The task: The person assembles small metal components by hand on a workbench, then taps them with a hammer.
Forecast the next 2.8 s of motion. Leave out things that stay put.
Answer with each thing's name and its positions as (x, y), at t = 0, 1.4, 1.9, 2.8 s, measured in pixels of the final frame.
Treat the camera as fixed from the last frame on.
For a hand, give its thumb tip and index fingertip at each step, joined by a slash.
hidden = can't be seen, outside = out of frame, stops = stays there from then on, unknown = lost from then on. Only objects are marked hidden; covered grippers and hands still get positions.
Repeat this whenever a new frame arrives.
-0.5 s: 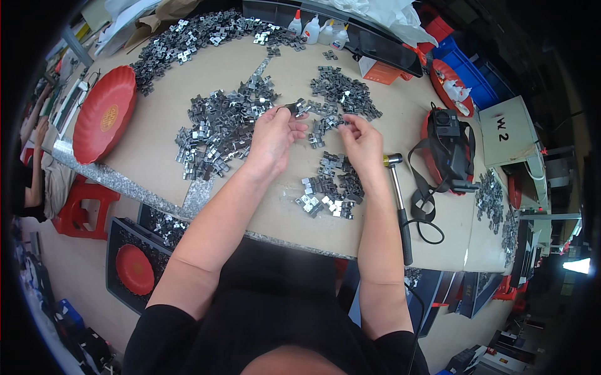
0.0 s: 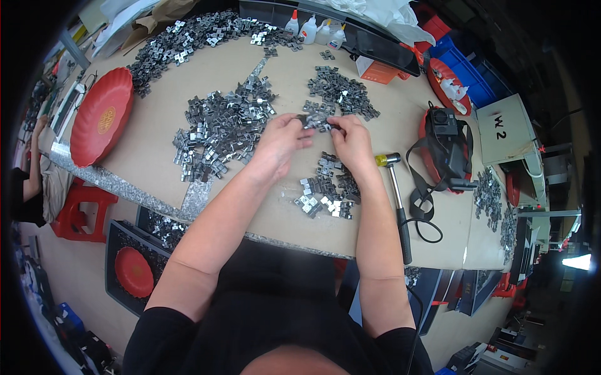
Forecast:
small shiny metal clip: (328, 125) (350, 123) (323, 129) (324, 116)
left hand: (301, 123)/(308, 120) (305, 121)/(315, 120) (310, 126)/(319, 125) (306, 134)/(322, 124)
right hand: (335, 131)/(333, 119) (343, 129)/(351, 122) (331, 132)/(330, 122) (327, 128)/(328, 125)

